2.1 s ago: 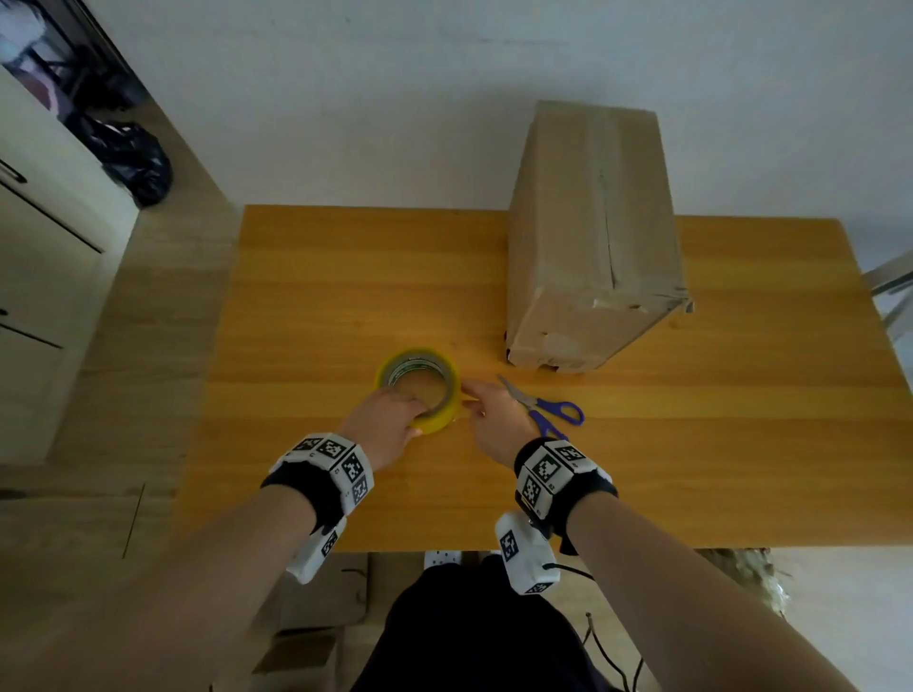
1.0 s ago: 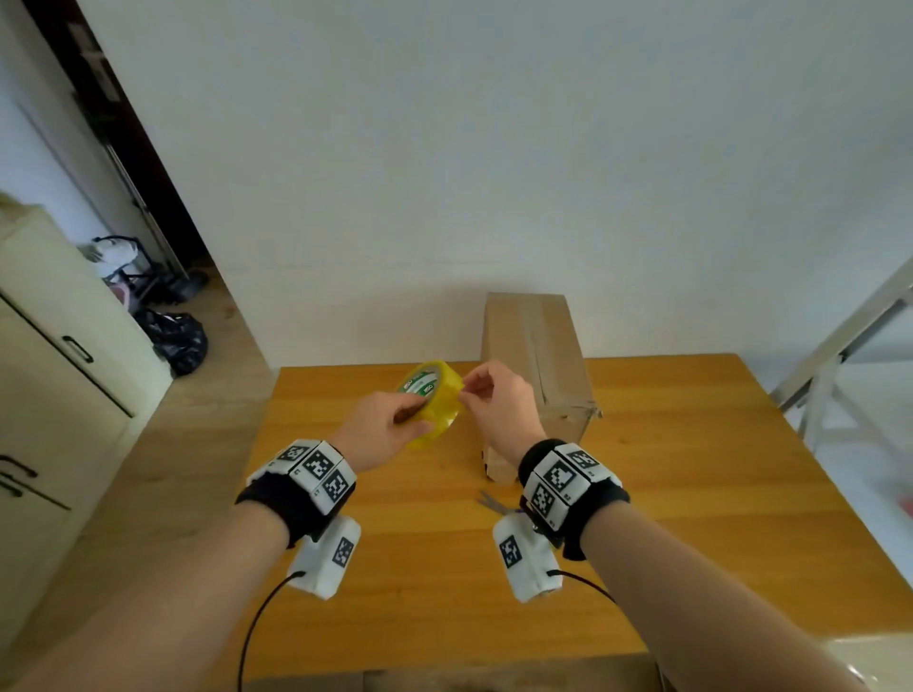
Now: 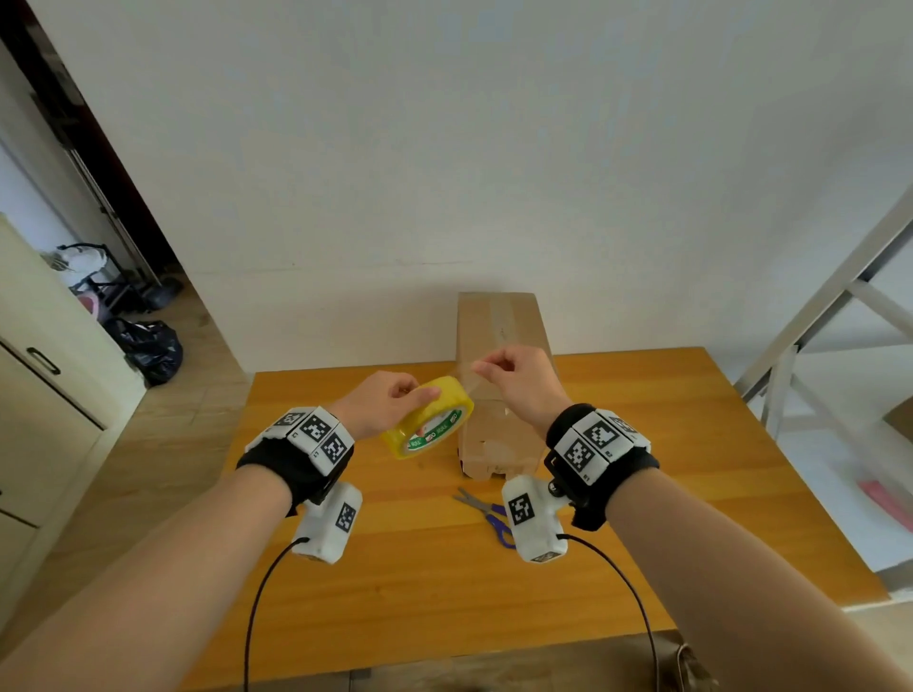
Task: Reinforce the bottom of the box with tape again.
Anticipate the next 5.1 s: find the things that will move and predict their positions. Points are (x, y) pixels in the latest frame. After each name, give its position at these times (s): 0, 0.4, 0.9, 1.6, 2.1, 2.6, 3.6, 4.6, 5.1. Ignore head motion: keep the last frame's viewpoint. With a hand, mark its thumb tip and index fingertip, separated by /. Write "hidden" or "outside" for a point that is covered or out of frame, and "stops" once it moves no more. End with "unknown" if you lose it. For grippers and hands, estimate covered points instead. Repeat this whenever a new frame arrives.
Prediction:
yellow tape roll: (429, 418) (437, 414) (410, 434) (412, 413) (415, 416) (414, 416) (414, 419) (415, 415) (407, 421)
left hand: (439, 386)/(426, 407) (448, 386)/(445, 398) (447, 392)/(405, 418) (447, 379)/(440, 383) (456, 382)/(444, 397) (456, 383)/(443, 397) (460, 384)/(439, 399) (444, 382)/(433, 397) (440, 392)/(424, 409)
right hand: (477, 360)/(476, 363) (493, 368)/(492, 376) (512, 367)/(515, 371) (570, 380)/(576, 388) (573, 389)/(577, 395) (571, 391)/(575, 398) (554, 383)/(599, 381) (470, 417)/(461, 377) (480, 424)/(463, 381)

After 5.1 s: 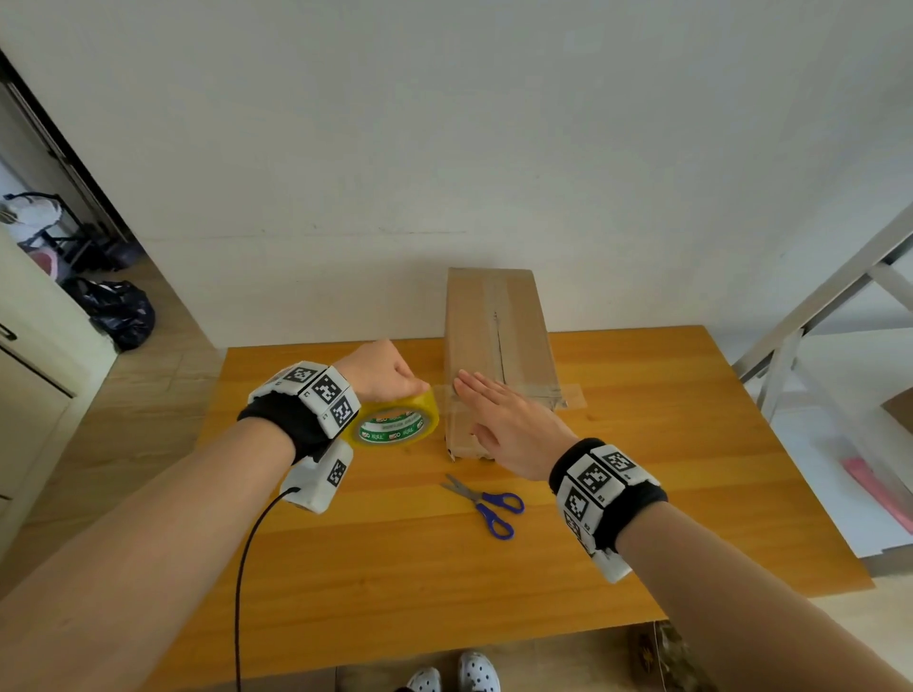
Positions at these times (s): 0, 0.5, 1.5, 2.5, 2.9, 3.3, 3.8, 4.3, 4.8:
yellow tape roll: (394, 415) (381, 415) (372, 416) (368, 419) (367, 418) (371, 416) (369, 404) (364, 398) (375, 448)
blue-handled scissors: (486, 504) (486, 504) (486, 504) (454, 501) (425, 462) (429, 447) (432, 441) (437, 440) (442, 442)
left hand: (431, 384)/(412, 401) (429, 397)/(422, 389) (406, 392)/(414, 387) (404, 395)/(411, 391) (400, 390)/(405, 391) (407, 387)/(409, 385) (403, 391)/(406, 388) (371, 393)/(376, 391) (388, 450)/(392, 424)
right hand: (474, 421)/(456, 372) (480, 417)/(464, 376) (507, 515)/(509, 500) (437, 516)/(456, 510) (413, 472)/(413, 490) (417, 454)/(422, 478) (424, 454)/(435, 473) (428, 455)/(441, 468) (431, 459)/(445, 470)

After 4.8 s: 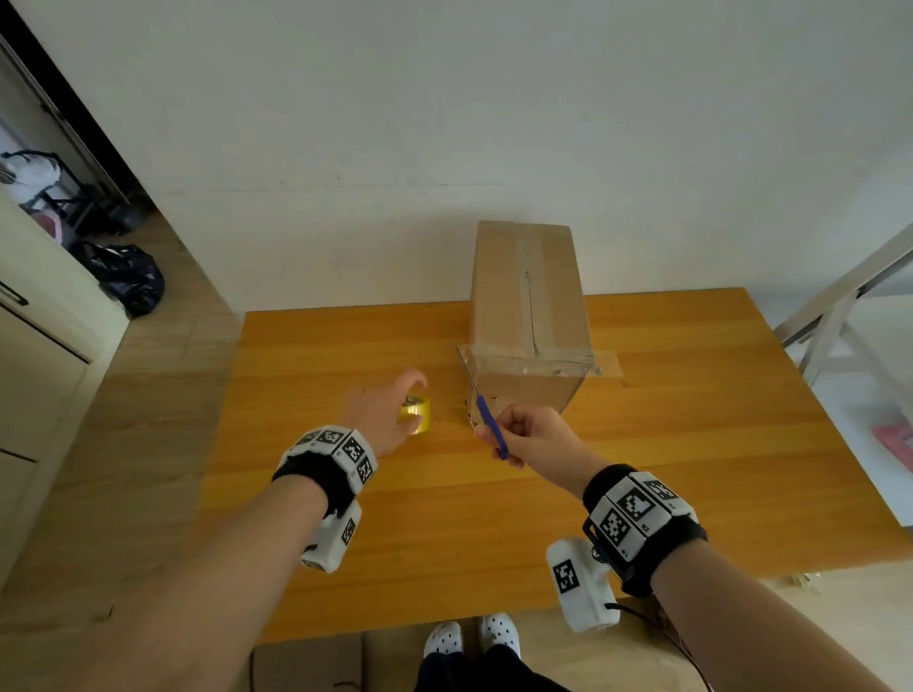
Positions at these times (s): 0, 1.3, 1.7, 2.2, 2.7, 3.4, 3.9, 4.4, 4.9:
yellow tape roll: (405, 415) (427, 470) stops
blue-handled scissors: (485, 411) (489, 411) (480, 409) (467, 431) (510, 462) (520, 469) (523, 472) stops
left hand: (423, 418)/(426, 391) (417, 342)/(441, 323) (453, 332)/(491, 341) (460, 334)/(497, 339) (471, 391)/(492, 338) (523, 373)/(523, 328) (489, 375)/(513, 319) (473, 375)/(501, 328) (525, 409)/(499, 351)
right hand: (474, 428)/(488, 439) (479, 426)/(500, 437) (467, 425)/(491, 444) (448, 431)/(483, 453) (528, 473)/(535, 473) (532, 481)/(535, 476) (533, 459)/(527, 459) (588, 419)/(579, 414) (600, 418)/(638, 371)

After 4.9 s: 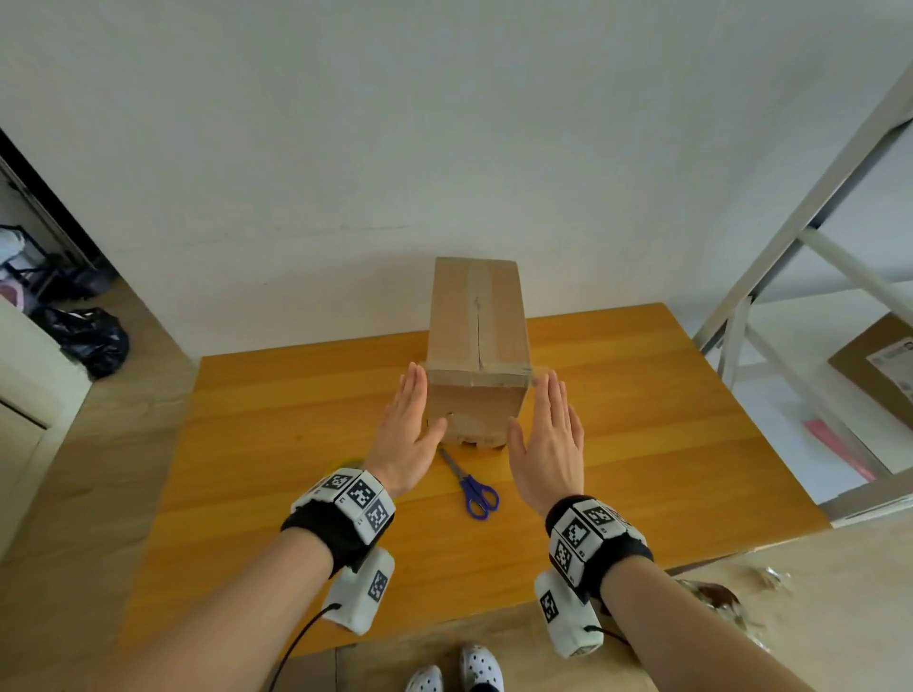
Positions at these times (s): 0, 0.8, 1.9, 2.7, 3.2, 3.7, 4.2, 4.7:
left hand: (446, 414)/(421, 365) (443, 425)/(425, 372) (430, 388)/(425, 340) (440, 346)/(447, 319) (433, 350)/(451, 320) (458, 342)/(466, 325) (449, 342)/(464, 329) (430, 349)/(454, 325)
right hand: (514, 416)/(542, 373) (512, 423)/(533, 376) (516, 401)/(537, 343) (523, 349)/(524, 324) (510, 354)/(505, 329) (474, 352)/(482, 340) (489, 349)/(487, 343) (517, 356)/(512, 339)

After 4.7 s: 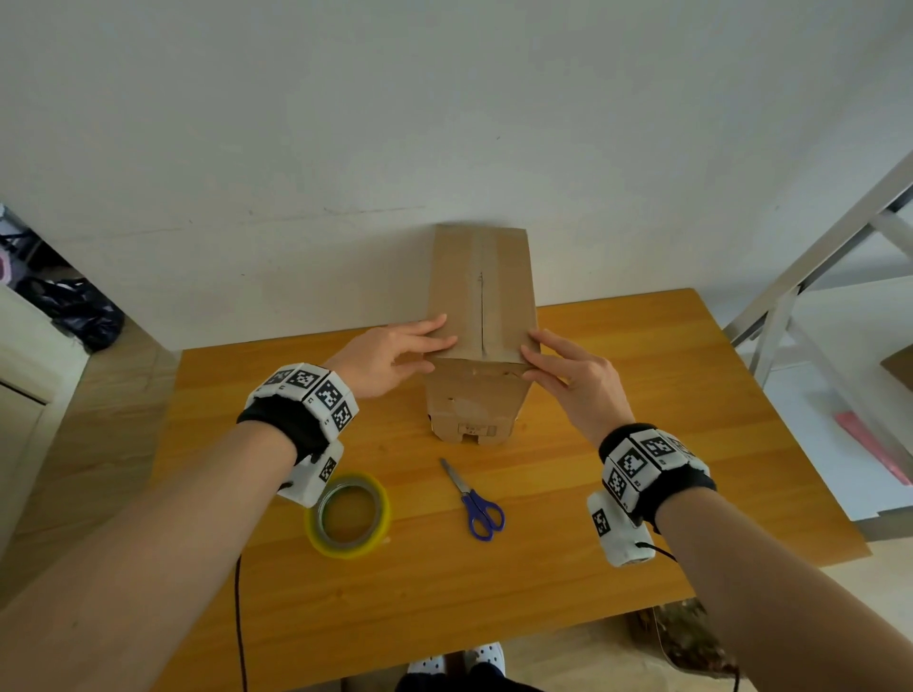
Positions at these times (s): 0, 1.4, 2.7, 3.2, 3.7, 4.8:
brown cardboard box: (481, 331) (481, 331) (485, 328) (468, 353) (458, 376) (465, 325)
left hand: (429, 364)/(456, 334) (426, 364)/(419, 359) (434, 414)/(434, 373) (513, 403)/(418, 336) (487, 384)/(359, 353) (340, 297)/(365, 333)
right hand: (530, 372)/(524, 352) (524, 377)/(540, 346) (544, 420)/(526, 380) (536, 411)/(528, 347) (512, 410)/(481, 352) (588, 322)/(562, 333)

